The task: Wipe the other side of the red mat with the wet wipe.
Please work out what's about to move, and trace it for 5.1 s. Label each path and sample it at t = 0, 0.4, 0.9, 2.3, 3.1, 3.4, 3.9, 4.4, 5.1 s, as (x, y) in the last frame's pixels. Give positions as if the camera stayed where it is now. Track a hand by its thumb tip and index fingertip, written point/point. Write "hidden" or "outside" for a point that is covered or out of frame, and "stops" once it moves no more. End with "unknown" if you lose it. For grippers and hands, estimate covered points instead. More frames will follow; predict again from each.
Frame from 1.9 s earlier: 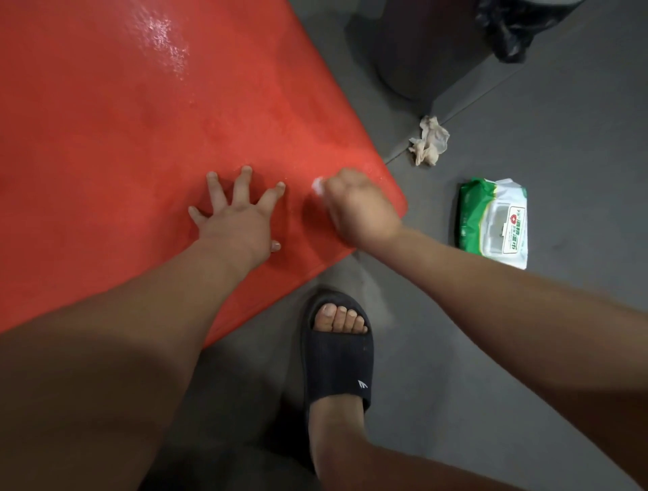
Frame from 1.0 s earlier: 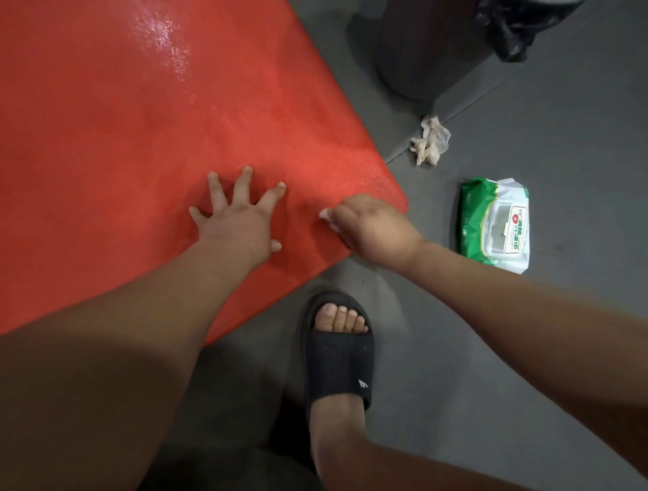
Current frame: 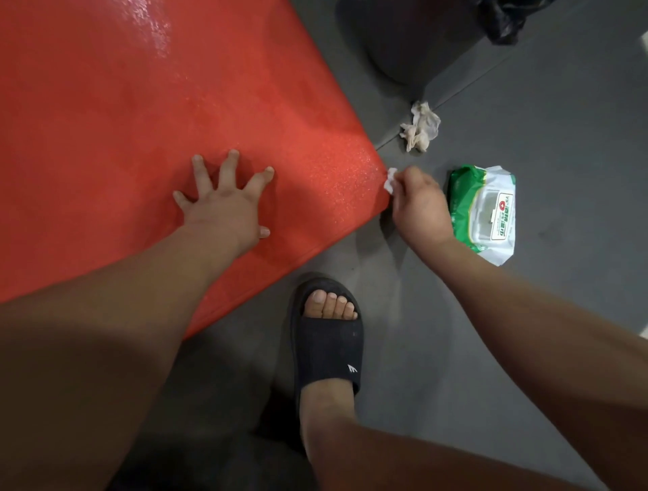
small white wet wipe: (390, 180) (311, 236) (262, 261) (252, 213) (244, 128) (229, 163) (225, 144) (262, 152) (259, 154)
left hand: (265, 227)/(270, 165) (267, 228)/(269, 166) (231, 258)/(202, 164) (233, 255)/(197, 159) (231, 258)/(173, 158) stops
right hand: (396, 183)/(401, 190) (321, 245)/(321, 247) (271, 265)/(277, 268) (261, 214)/(274, 219) (248, 121)/(263, 132) (229, 162)/(241, 164) (224, 141)/(234, 145) (266, 145)/(274, 145) (281, 154)/(277, 151)

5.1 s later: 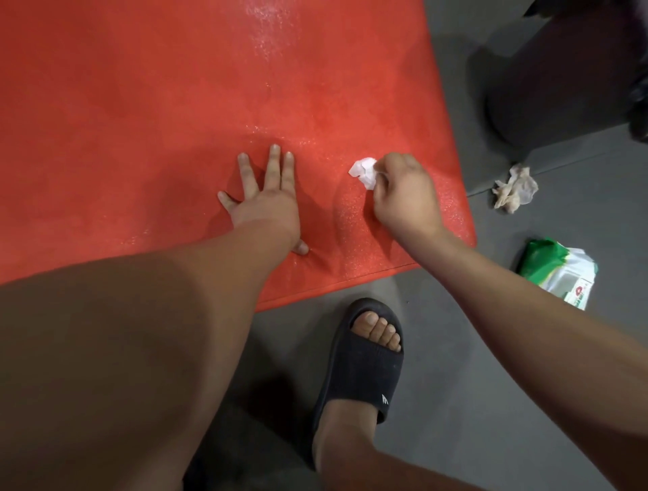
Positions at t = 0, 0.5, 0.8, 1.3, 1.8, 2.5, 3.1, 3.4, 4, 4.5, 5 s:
small white wet wipe: (364, 172) (363, 173) (379, 148) (363, 162) (413, 119) (413, 174) (454, 193) (446, 227) (441, 146) (418, 49) (407, 16)
left hand: (306, 258)/(285, 154) (307, 258)/(286, 153) (307, 257)/(287, 152) (307, 257)/(287, 153) (306, 257)/(286, 153) (306, 256)/(287, 154) (309, 259)/(290, 156) (309, 258)/(288, 157) (315, 134)/(290, 102) (293, 101)/(271, 66) (291, 104)/(270, 68)
right hand: (385, 179)/(381, 174) (373, 176)/(373, 173) (378, 148)/(384, 150) (359, 162)/(359, 163) (410, 115)/(420, 126) (418, 178)/(423, 190) (466, 192)/(469, 197) (445, 237)/(453, 231) (446, 146)/(448, 153) (425, 44)/(426, 53) (413, 10)/(421, 26)

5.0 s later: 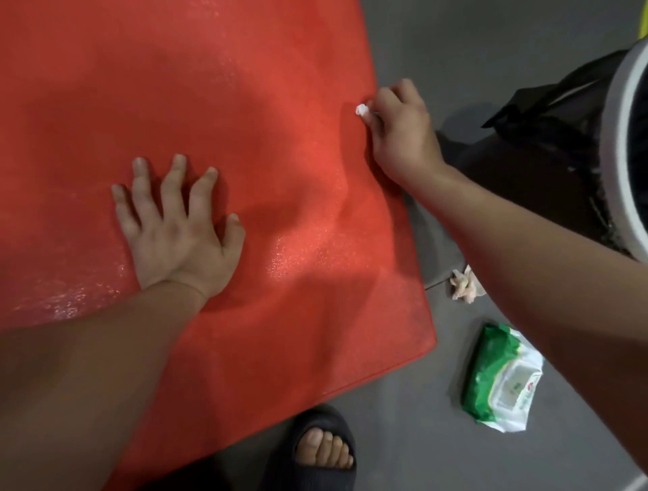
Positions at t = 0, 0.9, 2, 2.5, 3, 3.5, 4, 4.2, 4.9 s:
small white wet wipe: (362, 110) (347, 248) (370, 175) (279, 234) (274, 231) (272, 206) (283, 164) (292, 140) (262, 298)
right hand: (368, 108)/(377, 120) (351, 258)/(357, 257) (369, 186)/(370, 169) (285, 244)/(278, 233) (282, 241)/(277, 230) (280, 211)/(278, 205) (296, 170)/(291, 167) (300, 147)/(299, 151) (271, 295)/(266, 289)

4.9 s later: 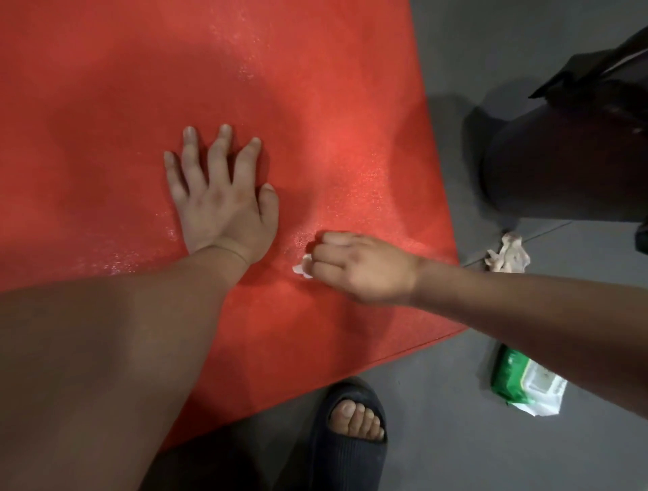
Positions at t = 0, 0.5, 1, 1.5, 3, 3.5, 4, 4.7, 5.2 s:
small white wet wipe: (304, 266) (320, 271) (335, 250) (387, 205) (408, 99) (405, 37) (395, 42) (338, 143) (336, 124)
right hand: (313, 262)/(307, 258) (333, 266)/(324, 261) (346, 253)/(336, 243) (399, 206)/(389, 206) (415, 102)/(419, 116) (413, 41)/(409, 47) (407, 50)/(403, 54) (347, 150)/(353, 157) (345, 125)/(350, 130)

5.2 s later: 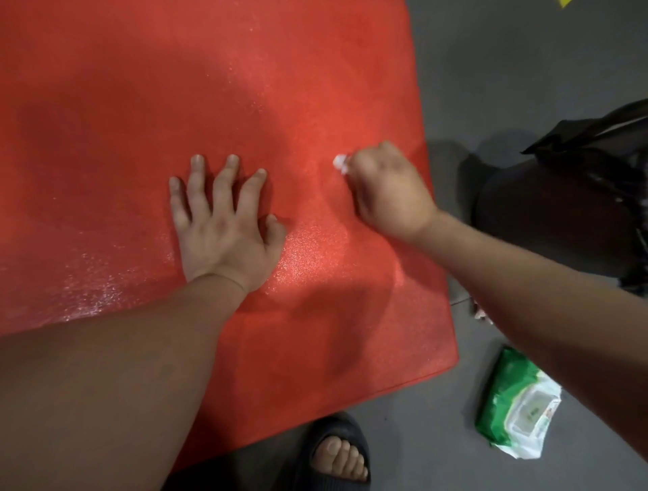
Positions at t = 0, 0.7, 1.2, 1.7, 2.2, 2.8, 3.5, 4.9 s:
small white wet wipe: (341, 163) (302, 150) (299, 106) (306, 217) (324, 197) (323, 113) (385, 29) outside
left hand: (268, 216)/(254, 170) (268, 217)/(253, 170) (269, 217)/(254, 170) (269, 216)/(255, 170) (263, 166)/(242, 130) (254, 140)/(231, 97) stops
right hand: (350, 165)/(354, 169) (314, 152)/(311, 153) (314, 109)/(308, 112) (316, 217)/(317, 218) (334, 204)/(339, 210) (330, 116)/(339, 127) (394, 38)/(389, 37) (317, 3)/(310, 9)

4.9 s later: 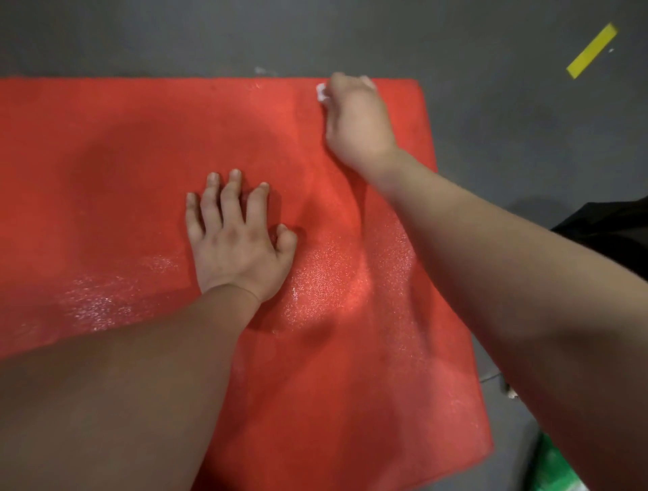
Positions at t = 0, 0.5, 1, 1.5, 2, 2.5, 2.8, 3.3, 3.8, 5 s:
small white wet wipe: (322, 92) (411, 78) (410, 103) (395, 79) (355, 71) (309, 74) (239, 118) (283, 149) (305, 187) (309, 150)
left hand: (281, 226)/(259, 188) (279, 225)/(257, 187) (281, 226)/(258, 187) (279, 225)/(257, 187) (278, 226)/(256, 188) (279, 225)/(256, 188) (279, 228)/(255, 191) (280, 227)/(257, 188) (262, 238)/(249, 199) (206, 264)/(173, 216)
right hand: (338, 100)/(331, 104) (416, 80)/(418, 87) (421, 105)/(419, 107) (407, 79)/(405, 79) (365, 70)/(362, 69) (320, 74)/(317, 76) (255, 127)/(246, 126) (298, 160)/(293, 158) (317, 195)/(314, 195) (317, 158)/(310, 152)

